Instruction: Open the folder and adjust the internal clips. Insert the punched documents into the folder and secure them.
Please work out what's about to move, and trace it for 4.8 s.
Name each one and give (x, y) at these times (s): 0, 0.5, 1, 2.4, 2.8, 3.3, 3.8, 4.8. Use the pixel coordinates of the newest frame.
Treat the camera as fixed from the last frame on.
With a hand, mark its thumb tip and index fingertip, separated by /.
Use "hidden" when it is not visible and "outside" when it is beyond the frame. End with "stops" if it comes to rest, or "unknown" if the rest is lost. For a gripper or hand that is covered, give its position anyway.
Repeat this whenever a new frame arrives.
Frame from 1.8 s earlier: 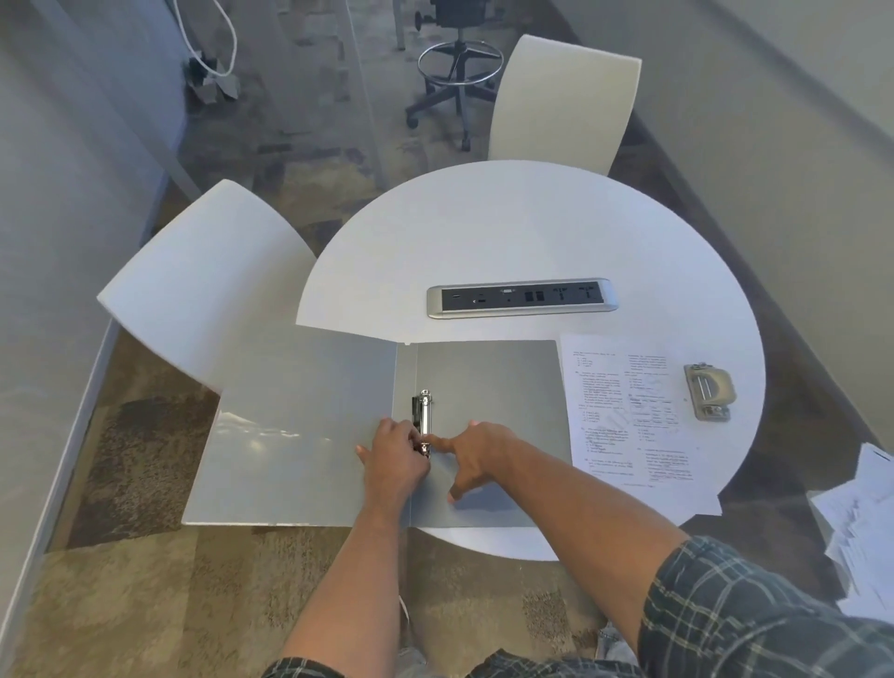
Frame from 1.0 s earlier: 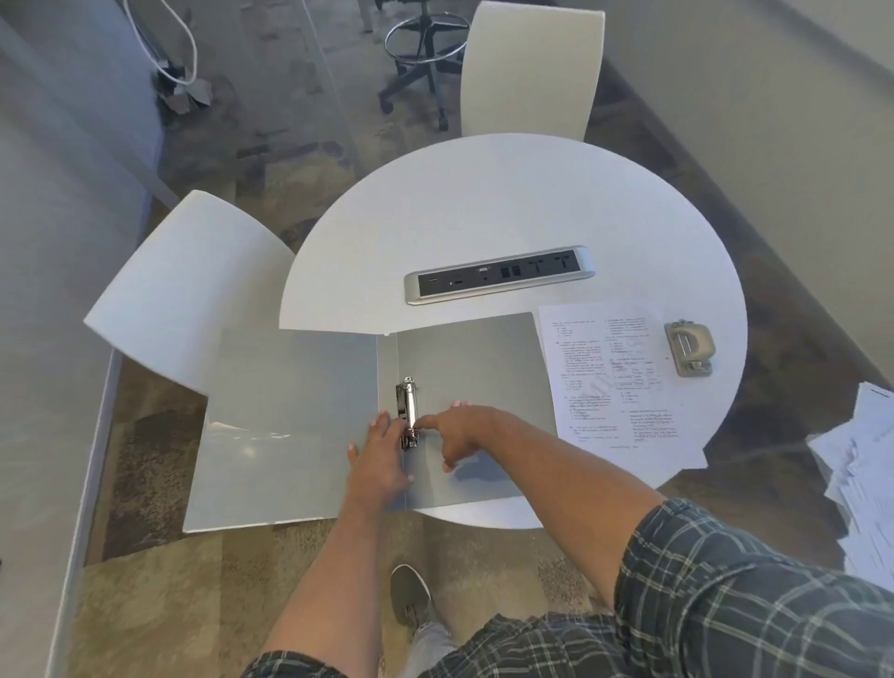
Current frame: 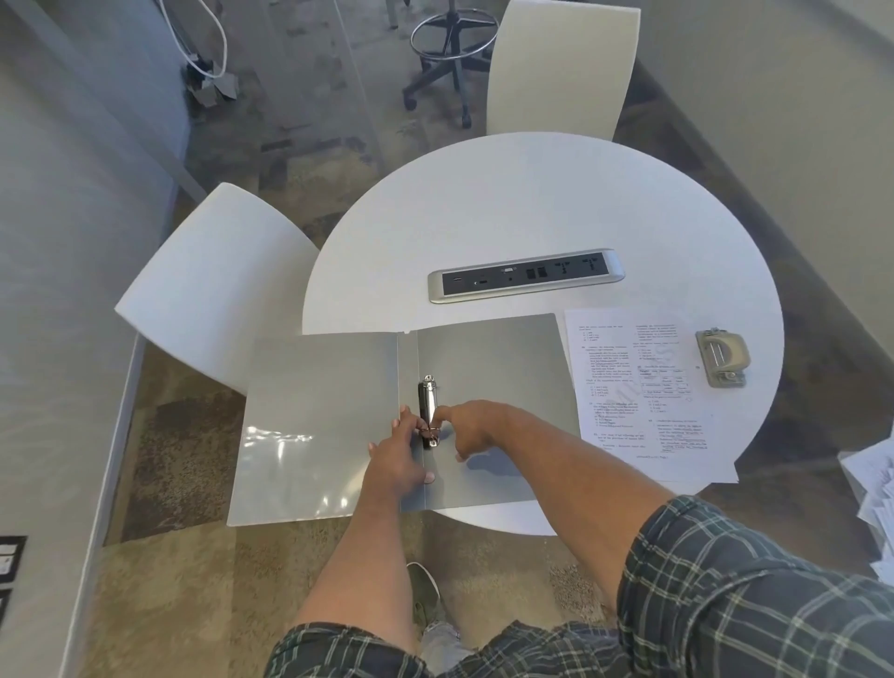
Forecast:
punched printed sheets: (647, 393) (647, 393) (647, 393) (639, 392) (637, 386) (629, 329) (515, 375) (516, 397)
left hand: (431, 476)/(417, 418) (432, 478)/(419, 426) (476, 470)/(457, 409) (583, 502)/(597, 435) (615, 477)/(598, 425) (581, 369)/(577, 393) (497, 370)/(504, 356) (467, 391)/(439, 393)
right hand: (463, 458)/(440, 426) (469, 457)/(444, 424) (515, 447)/(495, 398) (687, 438)/(720, 433) (702, 401)/(706, 397) (704, 373)/(704, 368) (559, 410)/(575, 379) (543, 409)/(531, 381)

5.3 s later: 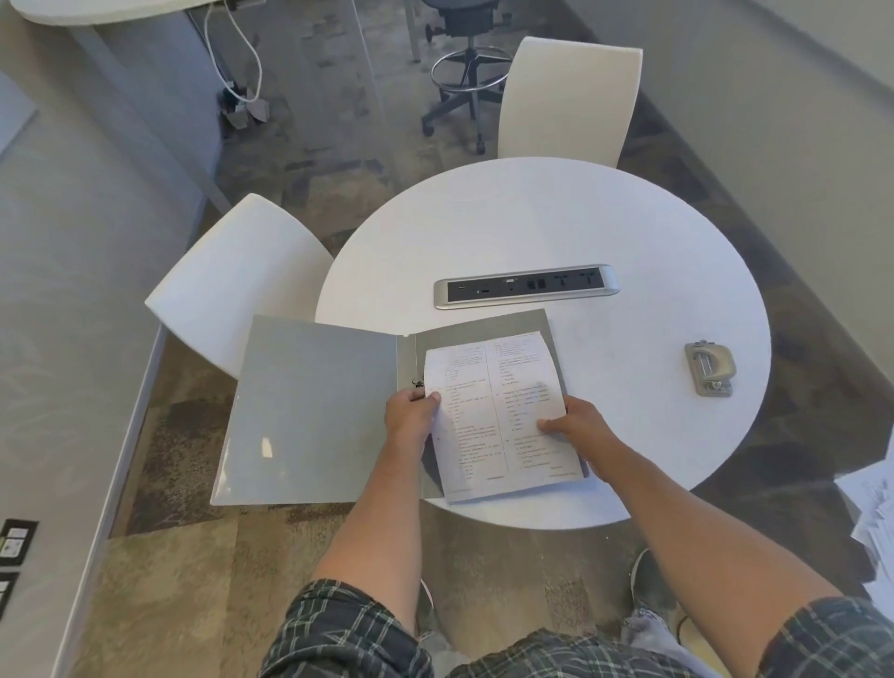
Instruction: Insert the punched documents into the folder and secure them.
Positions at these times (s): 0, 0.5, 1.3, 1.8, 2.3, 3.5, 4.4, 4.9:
punched printed sheets: (500, 415) (483, 408) (490, 399) (484, 395) (484, 399) (485, 395) (493, 401) (493, 398)
left hand: (436, 398)/(435, 400) (428, 385)/(425, 392) (432, 384)/(430, 386) (429, 390)/(416, 395) (433, 384)/(426, 389) (431, 380)/(426, 389) (437, 410)/(429, 410) (431, 422)/(427, 426)
right hand: (542, 424)/(535, 410) (532, 427)/(534, 432) (533, 420)/(546, 427) (529, 416)/(541, 423) (531, 417)/(542, 426) (535, 413)/(544, 426) (529, 426)/(544, 424) (537, 429)/(549, 418)

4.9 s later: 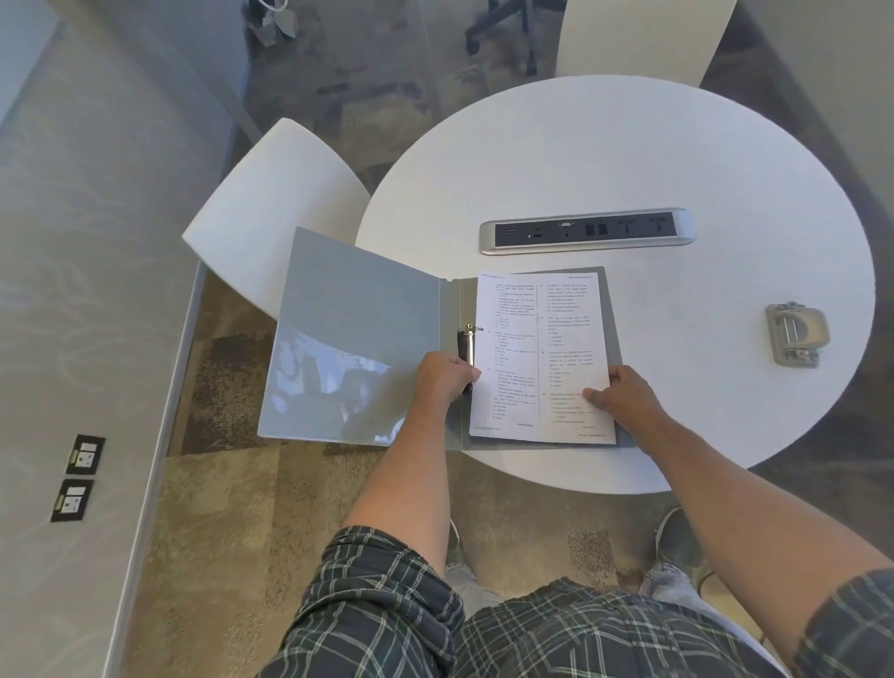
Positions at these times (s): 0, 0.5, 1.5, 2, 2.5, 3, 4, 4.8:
left hand: (474, 376)/(470, 380) (474, 376)/(468, 378) (470, 385)/(464, 374) (457, 382)/(465, 379) stops
right hand: (588, 390)/(602, 380) (590, 394)/(604, 379) (500, 389)/(483, 366) (492, 409)/(485, 365) (486, 406)/(481, 366) stops

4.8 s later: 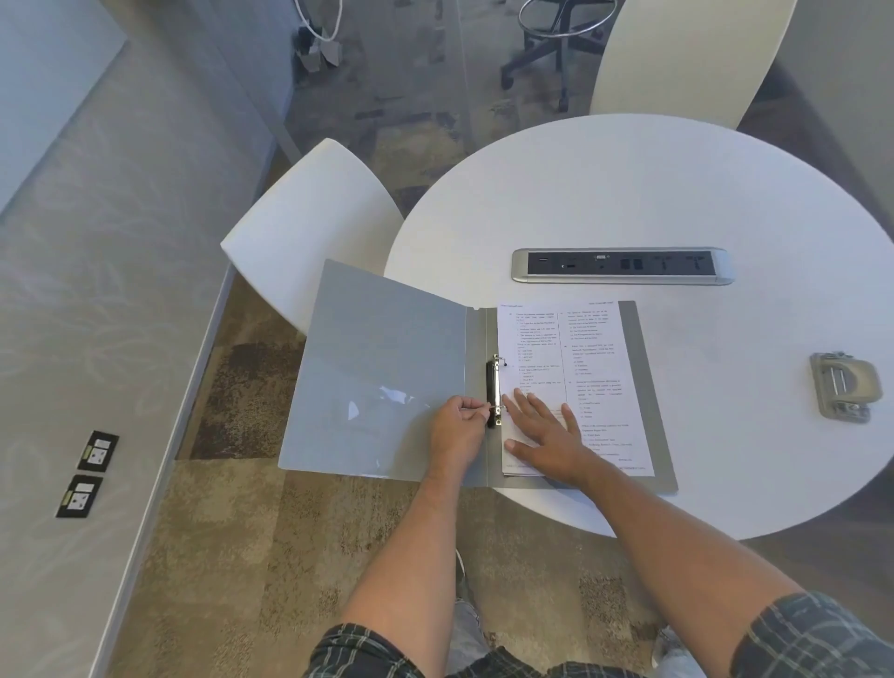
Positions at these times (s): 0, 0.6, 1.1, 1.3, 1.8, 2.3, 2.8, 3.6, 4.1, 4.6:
grey ring binder: (479, 393) (488, 399) (491, 401) (502, 404) (505, 405) stops
punched printed sheets: (570, 386) (576, 393) (576, 395) (588, 398) (593, 398) (592, 406) (563, 402) (531, 400) (525, 396) (465, 393)
left hand: (486, 407)/(484, 407) (506, 417)/(496, 416) (514, 419)/(499, 417) (526, 421)/(510, 420) (530, 424)/(514, 422) (537, 405)/(524, 418) (514, 344)/(493, 352) (432, 381)/(408, 358) (428, 391)/(419, 368) (407, 358)/(415, 377)
right hand: (509, 440)/(503, 398) (591, 434)/(655, 431) (612, 445)/(637, 429) (622, 444)/(673, 435) (617, 447)/(662, 443) (592, 412)/(595, 405) (504, 409)/(511, 410) (618, 445)/(676, 426) (562, 395)/(569, 392) (475, 398)/(465, 393)

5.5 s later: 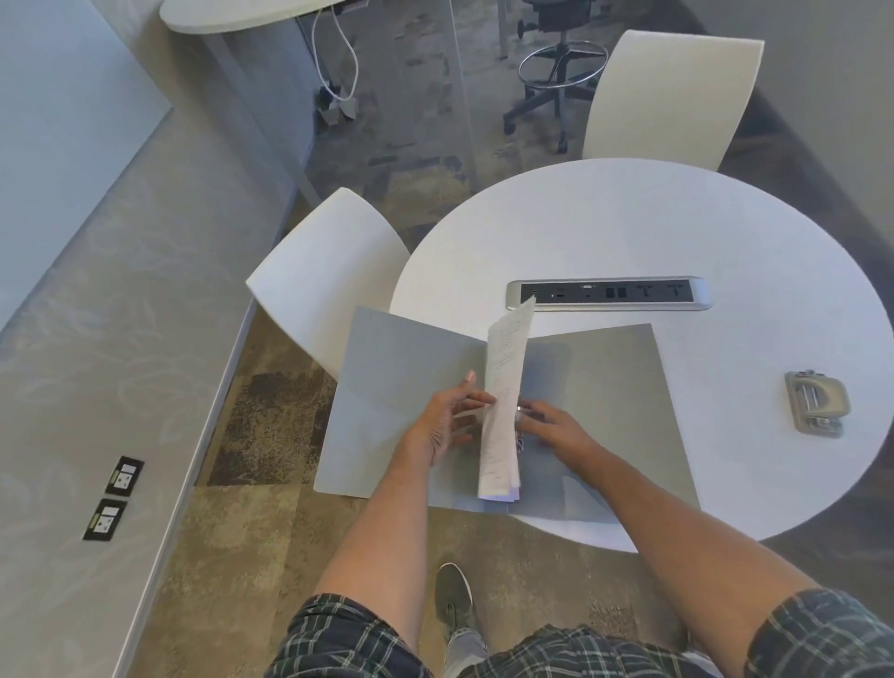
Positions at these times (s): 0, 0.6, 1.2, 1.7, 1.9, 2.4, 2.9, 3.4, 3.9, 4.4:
punched printed sheets: (504, 403) (580, 411) (589, 417) (587, 412) (593, 410) (590, 409) (592, 415) (597, 408) stops
left hand: (481, 376)/(496, 407) (540, 415)/(542, 416) (523, 429)/(520, 426) (511, 425)/(513, 435) (527, 426)/(515, 435) (518, 432)/(507, 431) (537, 424)/(528, 421) (573, 495)/(530, 404) (560, 516)/(542, 425) (563, 517)/(546, 421)
right hand: (508, 416)/(506, 405) (601, 408)/(595, 409) (614, 438)/(623, 395) (571, 462)/(544, 430) (571, 461)/(544, 429) (568, 469)/(553, 427) (618, 444)/(618, 410) (611, 392)/(614, 352) (597, 352)/(592, 329) (570, 382)/(562, 368)

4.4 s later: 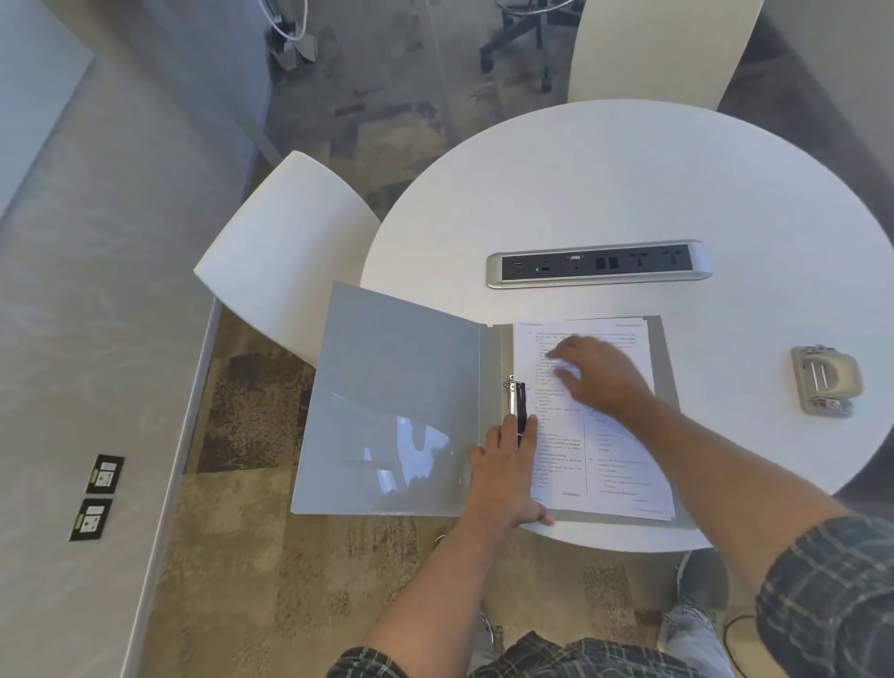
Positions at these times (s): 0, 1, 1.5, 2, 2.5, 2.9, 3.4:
grey ring binder: (496, 417) (494, 418) (492, 420) (491, 429) (555, 439) (624, 436) (626, 430)
punched printed sheets: (587, 415) (588, 428) (588, 424) (608, 455) (608, 455) hidden hidden
left hand: (554, 519)/(533, 416) (526, 465)/(507, 425) (498, 428)/(493, 405) (386, 359)/(312, 318) (500, 296)/(507, 324) (551, 458)/(551, 389) (580, 467)/(548, 395)
right hand: (557, 372)/(548, 355) (522, 442)/(521, 394) (524, 439)/(520, 389) (537, 437)/(523, 372) (579, 358)/(563, 370) (695, 364)/(664, 372) (653, 449)/(676, 394)

